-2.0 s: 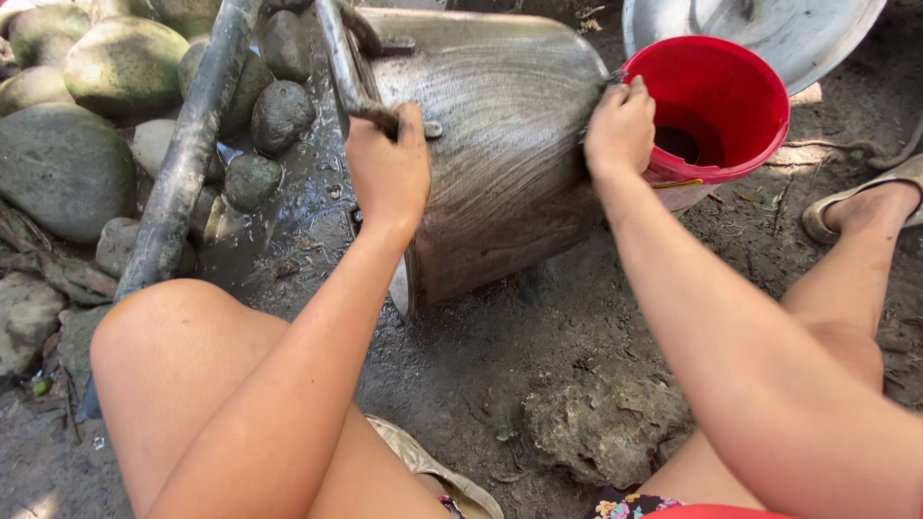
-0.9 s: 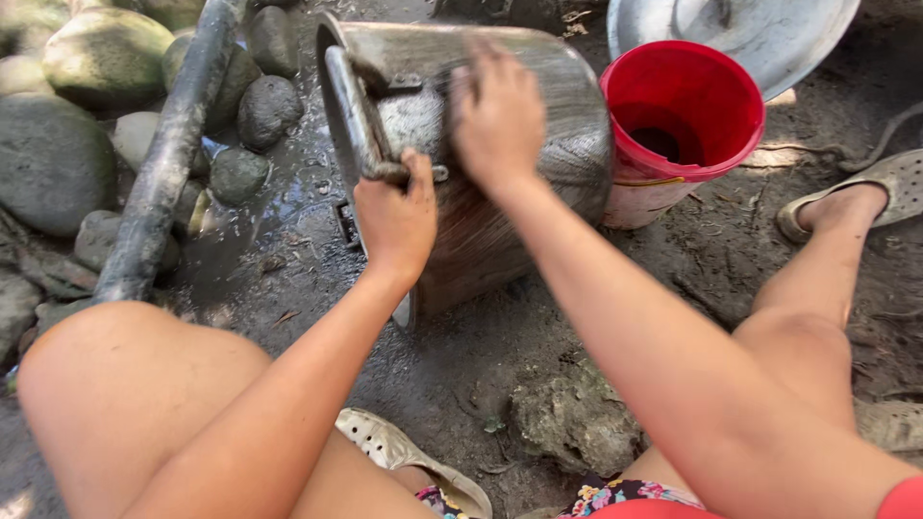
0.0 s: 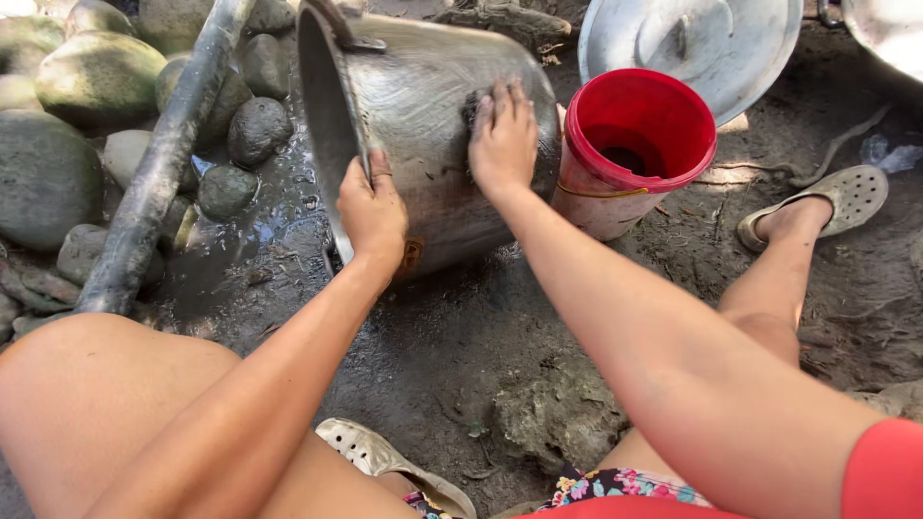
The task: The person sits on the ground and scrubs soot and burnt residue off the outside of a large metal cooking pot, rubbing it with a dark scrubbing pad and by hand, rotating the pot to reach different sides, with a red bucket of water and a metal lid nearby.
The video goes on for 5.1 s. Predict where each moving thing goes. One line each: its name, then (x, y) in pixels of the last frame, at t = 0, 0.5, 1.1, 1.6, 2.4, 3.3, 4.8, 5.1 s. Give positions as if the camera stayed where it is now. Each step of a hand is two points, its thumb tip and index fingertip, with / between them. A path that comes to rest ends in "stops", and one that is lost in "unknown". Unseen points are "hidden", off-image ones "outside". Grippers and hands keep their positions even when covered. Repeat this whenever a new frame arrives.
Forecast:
large metal cooking pot: (430, 144) (452, 181) (428, 182) (432, 190) (437, 206) (441, 211) (449, 219) (464, 215)
dark scrubbing pad: (475, 111) (391, 141) (390, 112) (388, 90) (412, 122) (420, 133) hidden (426, 167)
left hand: (380, 155)/(389, 177) (363, 127)/(390, 164) (310, 113)/(339, 149) (341, 139)/(366, 184) (330, 44)/(278, 26) (332, 55)/(304, 33) (364, 84)/(318, 54) (363, 84)/(316, 56)
right hand: (487, 98)/(500, 76) (395, 100)/(402, 63) (348, 138)/(343, 97) (401, 62)/(402, 54) (430, 98)/(430, 76) (437, 115)/(437, 88) (393, 98)/(405, 59) (449, 146)/(456, 108)

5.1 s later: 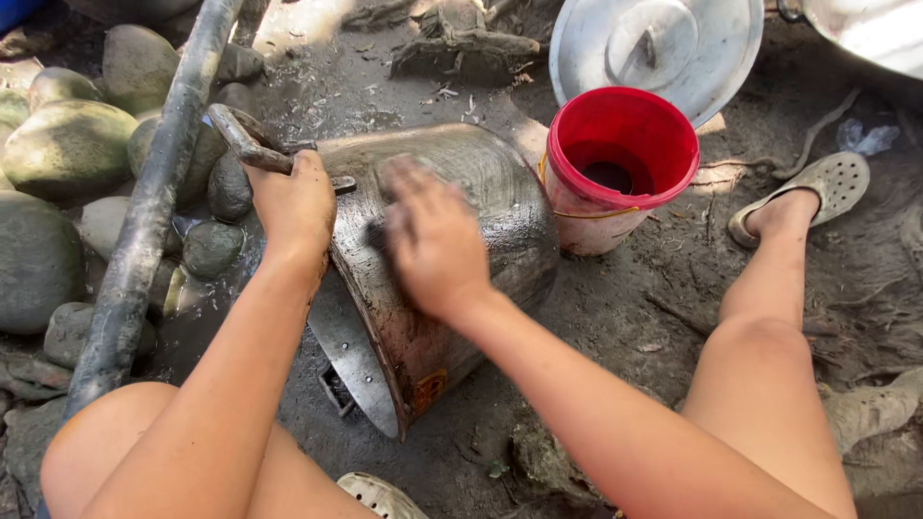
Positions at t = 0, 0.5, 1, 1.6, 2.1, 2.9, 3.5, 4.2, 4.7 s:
large metal cooking pot: (425, 270) (420, 267) (419, 263) (427, 261) (413, 268) (408, 263) (419, 261) (413, 262) (408, 266)
dark scrubbing pad: (379, 234) (463, 188) (441, 167) (496, 192) (534, 209) (452, 196) (449, 209) (445, 225) (444, 226)
left hand: (301, 156)/(247, 133) (305, 158)/(255, 131) (304, 155)/(259, 132) (300, 150)/(254, 117) (287, 145)/(248, 114) (285, 144)/(251, 120) (294, 143)/(263, 122) (296, 142)/(264, 129) (288, 141)/(268, 132)
right hand: (400, 211)/(401, 170) (476, 170)/(498, 150) (450, 148)/(451, 128) (371, 263)/(377, 209) (547, 199)/(561, 181) (461, 180)/(469, 149) (371, 246)/(381, 198) (448, 214)/(442, 174) (450, 212)/(442, 173)

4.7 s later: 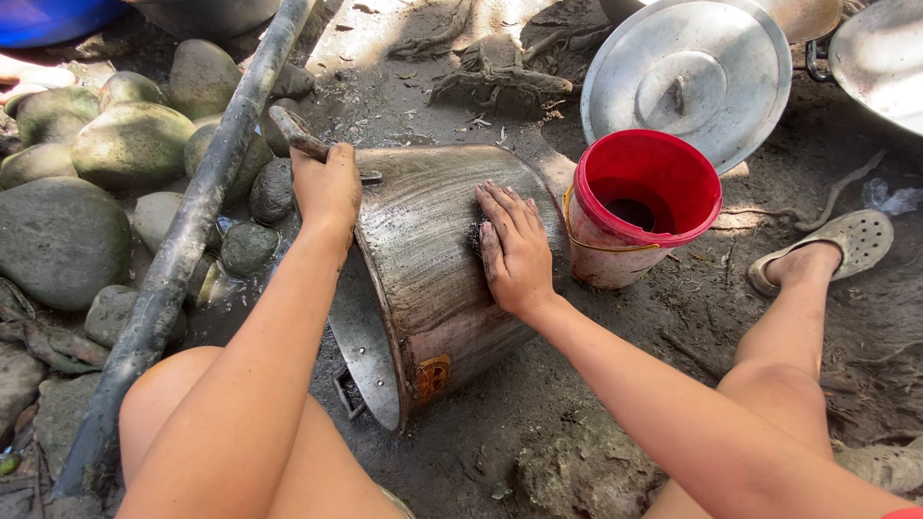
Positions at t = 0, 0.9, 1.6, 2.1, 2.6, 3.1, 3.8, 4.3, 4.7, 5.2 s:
large metal cooking pot: (438, 274) (433, 273) (437, 272) (431, 273) (445, 263) (490, 282) (504, 297) (490, 282) (467, 246) (476, 239)
dark scrubbing pad: (479, 238) (499, 224) (475, 229) (519, 239) (526, 242) (533, 246) (587, 227) (584, 207) (551, 178) (551, 172)
left hand: (341, 147)/(323, 137) (339, 143)/(318, 130) (334, 141)/(316, 128) (333, 139)/(313, 123) (335, 125)/(323, 121) (430, 147)/(398, 147) (393, 183)/(374, 178) (383, 177)/(362, 174) (358, 162)/(354, 181) (362, 157)/(370, 181)
right hand: (486, 226)/(481, 188) (509, 211)/(526, 184) (480, 223)/(484, 190) (532, 221)/(556, 204) (398, 279)/(401, 230) (543, 234)/(542, 201) (597, 208)/(593, 182) (594, 194)/(593, 171) (567, 159)/(566, 138) (563, 163)/(563, 142)

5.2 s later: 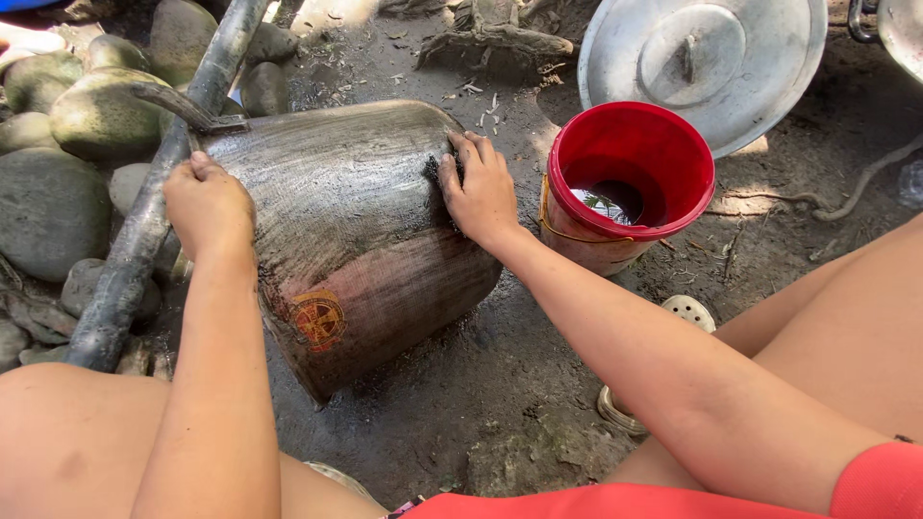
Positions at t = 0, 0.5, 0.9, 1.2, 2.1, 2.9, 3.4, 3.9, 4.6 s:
dark scrubbing pad: (436, 170) (433, 173) (369, 216) (356, 216) (315, 214) (402, 194) (447, 184) (442, 198) (435, 218)
left hand: (195, 158)/(218, 182) (201, 200)/(229, 226) (194, 195)/(223, 221) (196, 198)/(223, 220) (203, 203)/(231, 225) (207, 197)/(232, 216) (216, 226)/(245, 251) (226, 225)/(259, 246) (248, 230)/(277, 253)
right hand: (444, 162)/(452, 136) (445, 163)/(453, 137) (367, 227)/(376, 185) (310, 300)/(292, 249) (327, 233)/(316, 191) (274, 229)/(260, 187) (449, 166)/(452, 134) (299, 294)/(273, 241) (445, 205)/(463, 170)

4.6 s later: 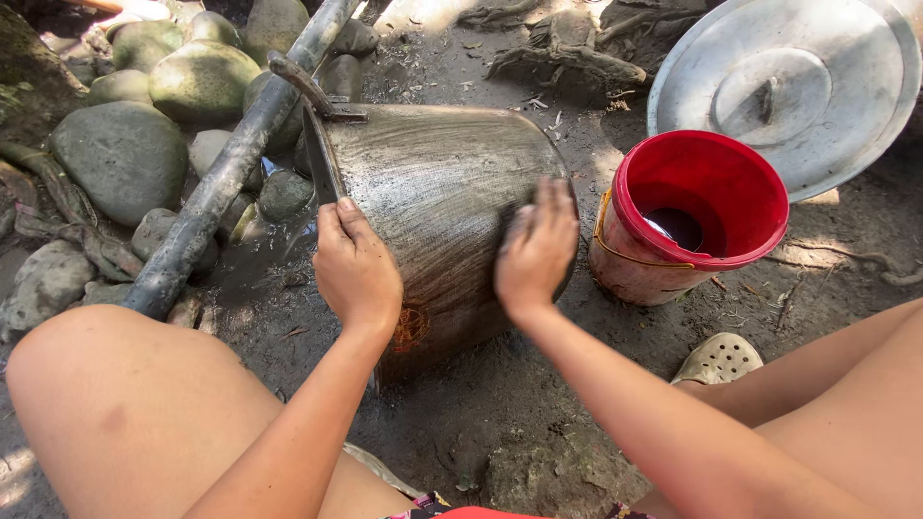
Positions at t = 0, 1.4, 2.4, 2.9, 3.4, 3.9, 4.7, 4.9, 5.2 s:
large metal cooking pot: (436, 231) (434, 234) (433, 242) (434, 233) (437, 244) (433, 244) (422, 247) (425, 240) (418, 238)
dark scrubbing pad: (511, 216) (423, 263) (394, 226) (495, 200) hidden hidden (401, 260) (406, 251) (384, 266)
left hand: (345, 199)/(363, 226) (334, 190)/(344, 212) (359, 202)/(388, 194) (337, 188)/(346, 182) (342, 196)/(375, 184) (328, 183)/(353, 174) (289, 189)/(345, 172) (292, 186)/(338, 178) (299, 186)/(329, 176)
right hand: (524, 205)/(545, 174) (438, 281)/(426, 236) (411, 242)/(406, 195) (503, 185)/(519, 149) (363, 236)/(350, 174) (424, 342)/(401, 290) (388, 321)/(369, 266) (391, 285)/(377, 238) (380, 271)/(381, 250)

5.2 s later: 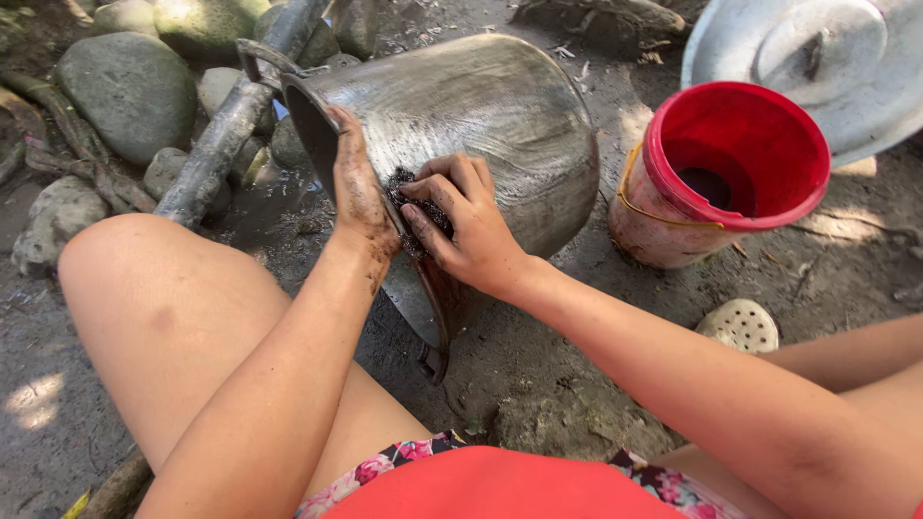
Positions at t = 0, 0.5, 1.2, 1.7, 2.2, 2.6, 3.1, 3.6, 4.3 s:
large metal cooking pot: (447, 185) (463, 184) (450, 187) (449, 182) (441, 167) (448, 173) (459, 170) (455, 172) (453, 175)
dark scrubbing pad: (415, 206) (416, 183) (475, 136) (590, 92) (444, 202) (589, 148) (415, 166) (579, 108) (518, 114)
left hand: (331, 116)/(358, 113) (360, 110)/(385, 115) (380, 119)/(382, 145) (392, 125)/(389, 142) (367, 118)/(362, 137) (362, 115)/(358, 132) (361, 125)/(360, 140) (371, 129)/(368, 141) (369, 131)/(369, 148)
right hand: (411, 211)/(413, 189) (410, 199)/(418, 168) (456, 141)/(495, 111) (570, 70)/(586, 77) (438, 211)/(448, 188) (587, 130)/(598, 132) (416, 160)/(424, 144) (583, 91)/(591, 93) (514, 100)/(527, 96)

